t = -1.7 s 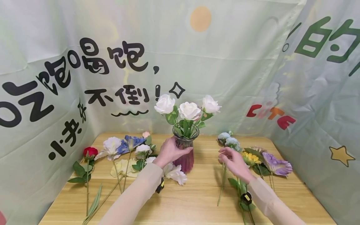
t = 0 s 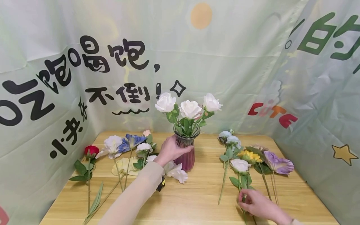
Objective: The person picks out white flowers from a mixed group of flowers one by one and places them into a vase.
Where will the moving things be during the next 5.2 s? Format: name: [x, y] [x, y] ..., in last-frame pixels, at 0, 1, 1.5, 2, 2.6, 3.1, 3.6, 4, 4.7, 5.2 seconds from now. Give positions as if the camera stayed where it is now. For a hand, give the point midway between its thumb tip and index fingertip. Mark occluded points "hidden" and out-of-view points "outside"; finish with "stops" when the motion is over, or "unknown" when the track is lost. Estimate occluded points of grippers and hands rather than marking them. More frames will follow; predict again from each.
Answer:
purple glass vase with white roses: [186, 151] [186, 150] [186, 150] [186, 151] [186, 150] [186, 150] [187, 151] [189, 149] [195, 148] [196, 148]
white rose with leafy stem: [242, 180] [241, 178] [240, 177] [240, 176] [238, 176] [237, 176] [239, 174] [242, 160] [244, 135] [235, 118]
right hand: [242, 206] [238, 206] [243, 203] [247, 201] [238, 199] [237, 200] [237, 197] [238, 185] [239, 158] [234, 142]

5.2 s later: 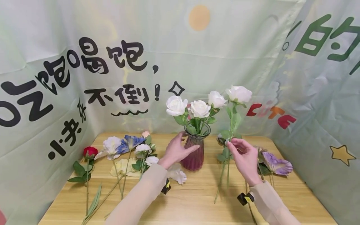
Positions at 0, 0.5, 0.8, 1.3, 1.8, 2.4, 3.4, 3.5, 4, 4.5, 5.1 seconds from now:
white rose with leafy stem: [233, 119] [236, 104] [245, 93] [255, 77] [249, 77] [226, 94] [219, 108] [219, 108] [216, 112] [218, 116] [218, 116]
left hand: [196, 139] [186, 146] [180, 153] [175, 155] [174, 155] [172, 156] [173, 157] [173, 157] [172, 157] [160, 159] [142, 172]
right hand: [233, 142] [235, 128] [238, 118] [241, 101] [233, 103] [218, 117] [214, 128] [214, 127] [217, 124] [221, 137] [209, 156]

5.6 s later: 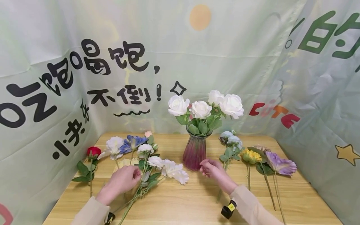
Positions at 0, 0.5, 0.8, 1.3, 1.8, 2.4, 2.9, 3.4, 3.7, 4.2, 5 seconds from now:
sprig of small white blooms: [146, 166] [146, 166] [146, 166] [147, 165] [147, 161] [144, 153] [144, 150] [146, 155] [148, 158] [153, 153] [153, 153]
left hand: [142, 179] [143, 181] [145, 181] [146, 180] [147, 176] [144, 163] [143, 160] [143, 164] [139, 161] [156, 176] [159, 192]
right hand: [204, 165] [202, 166] [202, 166] [205, 165] [212, 151] [204, 143] [200, 144] stops

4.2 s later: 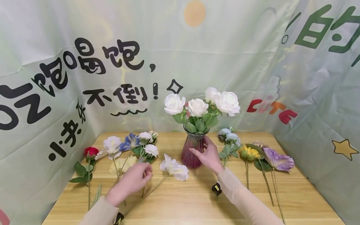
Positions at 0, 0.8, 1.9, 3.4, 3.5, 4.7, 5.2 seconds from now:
white iris with long stem: [173, 169] [173, 169] [142, 114] [163, 104] [167, 104] [172, 118] [173, 116]
left hand: [154, 175] [157, 191] [154, 138] [181, 119] [183, 119] [183, 125] [185, 128]

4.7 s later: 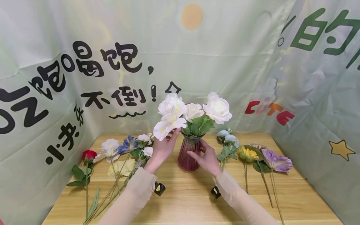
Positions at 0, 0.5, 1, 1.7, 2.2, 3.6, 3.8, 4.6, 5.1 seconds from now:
white iris with long stem: [109, 151] [109, 151] [109, 151] [109, 151] [109, 151] [109, 151] [109, 151] [106, 146] [102, 131]
left hand: [181, 127] [183, 130] [178, 142] [158, 163] [134, 162] [120, 171] [121, 173] [118, 166] [112, 155]

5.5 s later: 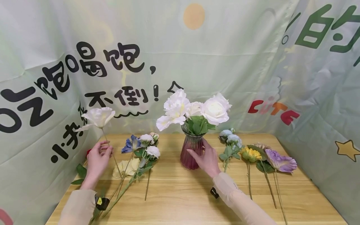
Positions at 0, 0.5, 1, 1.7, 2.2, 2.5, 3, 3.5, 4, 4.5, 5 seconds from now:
white iris with long stem: [100, 120] [102, 110] [112, 100] [141, 82] [152, 78] [163, 86] [168, 95] [164, 94] [171, 102] [172, 110] [175, 114]
left hand: [112, 145] [113, 135] [127, 126] [157, 110] [171, 104] [179, 109] [182, 113] [180, 113] [184, 119] [187, 123] [187, 127]

